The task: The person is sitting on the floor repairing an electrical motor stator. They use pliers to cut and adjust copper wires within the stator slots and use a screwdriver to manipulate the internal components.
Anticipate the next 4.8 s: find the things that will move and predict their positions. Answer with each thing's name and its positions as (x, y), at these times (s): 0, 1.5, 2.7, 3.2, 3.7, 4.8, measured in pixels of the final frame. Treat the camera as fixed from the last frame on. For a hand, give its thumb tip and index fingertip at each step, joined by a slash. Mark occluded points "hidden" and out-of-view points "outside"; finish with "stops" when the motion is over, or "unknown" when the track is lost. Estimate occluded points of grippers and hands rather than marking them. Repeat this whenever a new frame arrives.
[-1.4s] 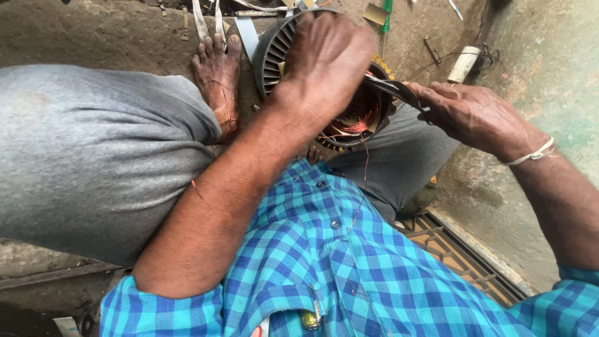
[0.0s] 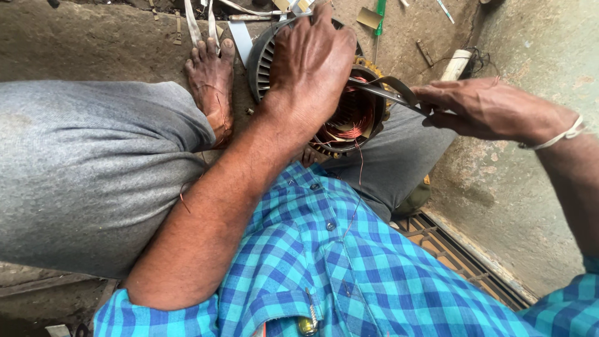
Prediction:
metal scissors: (398, 97) (405, 86) (397, 87) (432, 116) (417, 132) (390, 119)
finned motor stator with copper windings: (343, 107) (334, 107) (332, 107) (331, 107) (326, 107) (325, 99)
left hand: (322, 60)/(327, 50) (344, 38)/(345, 44) (341, 3)/(347, 0) (349, 52)/(352, 55) (352, 74)/(352, 77) (367, 81)/(365, 78)
right hand: (431, 123)/(413, 89) (432, 101)/(426, 93) (433, 103)/(394, 79) (466, 156)/(453, 112) (458, 172)/(430, 124) (418, 145)/(397, 111)

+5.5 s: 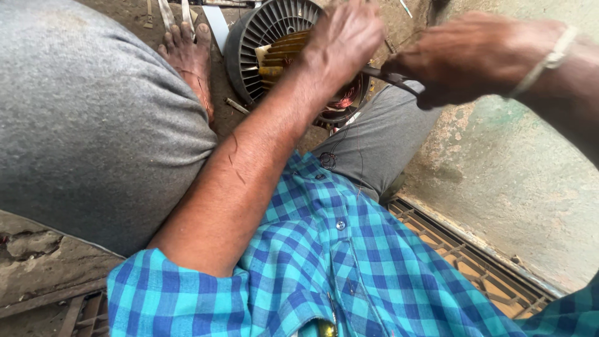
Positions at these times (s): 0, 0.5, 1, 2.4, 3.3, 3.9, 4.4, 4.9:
metal scissors: (393, 80) (380, 88) (385, 83) (383, 122) (403, 88) (446, 30) (416, 146) (413, 97)
finned motor stator with copper windings: (318, 79) (317, 75) (320, 75) (356, 71) (359, 69) (379, 65) (379, 65) (340, 66)
small tangle of copper wire: hidden hidden hidden hidden hidden hidden (376, 115) (383, 79)
left hand: (348, 31)/(344, 38) (354, 30)/(349, 33) (352, 34)/(350, 31) (331, 16)/(322, 2) (297, 57)/(285, 65) (346, 105)/(345, 105) (390, 11)/(361, 3) (321, 19)/outside
right hand: (423, 100)/(398, 78) (414, 117)/(385, 83) (432, 102)/(395, 77) (381, 110)/(375, 113) (375, 61)/(367, 59) (423, 16)/(414, 13) (390, 114)/(379, 118) (413, 54)/(406, 33)

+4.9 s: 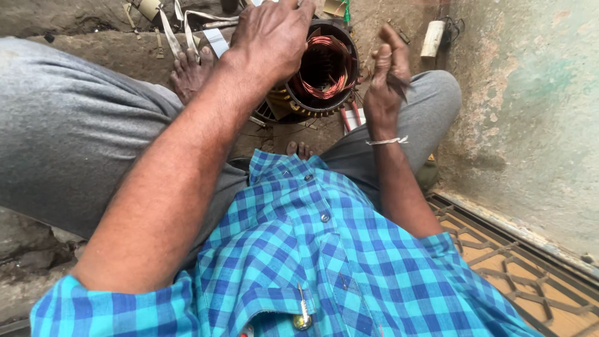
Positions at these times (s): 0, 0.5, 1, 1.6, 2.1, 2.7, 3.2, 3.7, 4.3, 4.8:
metal scissors: (397, 86) (403, 60) (538, 47) (366, 121) (343, 127) (339, 125) (338, 126) (341, 128) (340, 125) (339, 121)
finned motor stator with copper windings: (316, 68) (321, 72) (322, 70) (310, 80) (306, 77) (305, 77) (302, 77) (303, 78) (305, 78) (314, 79)
small tangle of copper wire: (365, 73) (361, 56) (359, 43) stops
left hand: (287, 28)/(300, 5) (283, 39)/(285, 40) (300, 60)/(301, 65) (318, 47)/(314, 53) (318, 63)/(315, 61) (318, 70)/(313, 71) (318, 73)/(314, 72) (317, 78)/(312, 75) (311, 70)/(308, 69) (306, 40)/(305, 42)
right hand: (384, 42)/(378, 22) (393, 28)/(369, 28) (547, 33)/(535, 5) (366, 153)/(359, 128) (366, 166)/(350, 122) (363, 165)/(343, 122) (364, 166)/(342, 122) (372, 169)/(347, 125) (366, 159)/(338, 113) (371, 162)/(346, 114)

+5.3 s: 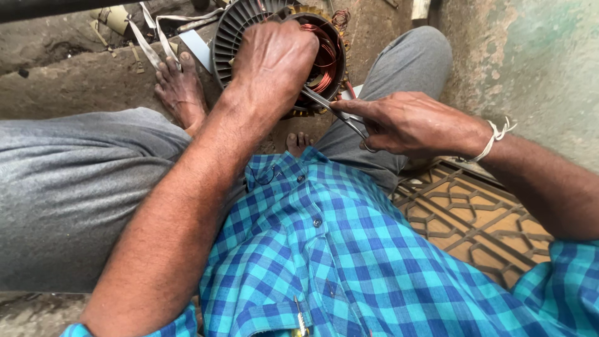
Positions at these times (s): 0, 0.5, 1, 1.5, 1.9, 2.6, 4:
finned motor stator with copper windings: (305, 62) (304, 59) (302, 59) (300, 59) (300, 62) (296, 51) (296, 51)
left hand: (288, 54)/(289, 54) (294, 72)/(293, 68) (293, 72)/(292, 69) (294, 73)/(294, 70) (298, 76)/(296, 71) (260, 26)/(260, 12) (267, 49)/(258, 25)
right hand: (372, 139)/(334, 98) (376, 137)/(338, 97) (384, 153)/(349, 107) (381, 148)/(345, 105) (364, 136)/(325, 95) (354, 152)/(345, 109) (339, 157)/(328, 101)

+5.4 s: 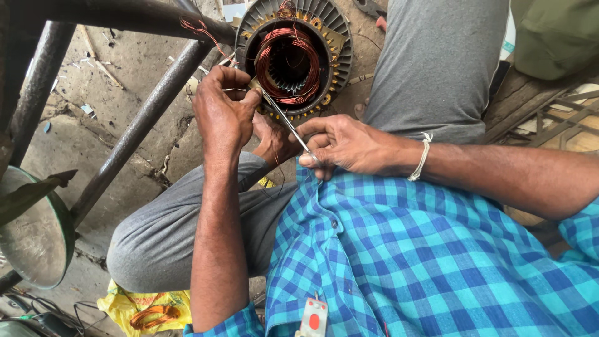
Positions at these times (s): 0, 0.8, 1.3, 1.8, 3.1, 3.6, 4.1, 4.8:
metal scissors: (288, 124) (275, 118) (276, 164) hidden hidden hidden hidden hidden
finned motor stator with copper windings: (288, 67) (288, 67) (288, 67) (288, 67) (288, 67) (296, 79) (296, 82) (296, 91)
left hand: (256, 91)/(245, 82) (255, 88)/(246, 83) (178, 75)/(168, 68) (260, 42)/(269, 46) (247, 41)/(229, 36) (275, 79)/(264, 67) (270, 82)/(264, 73) (302, 117)/(256, 98)
right hand: (300, 161)/(290, 137) (279, 153)/(270, 137) (310, 188)/(284, 159) unknown

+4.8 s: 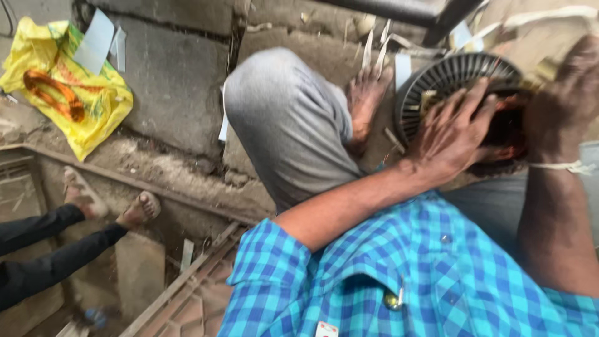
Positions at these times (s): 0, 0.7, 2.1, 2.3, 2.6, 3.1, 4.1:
finned motor stator with copper windings: (496, 126) (483, 125) (538, 119) (563, 124) (557, 129) (480, 98) (497, 90)
left hand: (483, 149)/(491, 98) (471, 157)/(475, 100) (481, 137)/(501, 74) (496, 138)/(528, 83) (495, 140)/(532, 97) (451, 51)/(437, 48) (425, 60)/(435, 60)
right hand: (557, 49)/(556, 41) (572, 60)/(568, 40) outside outside outside (579, 84)/(567, 91) (598, 74)/(575, 70)

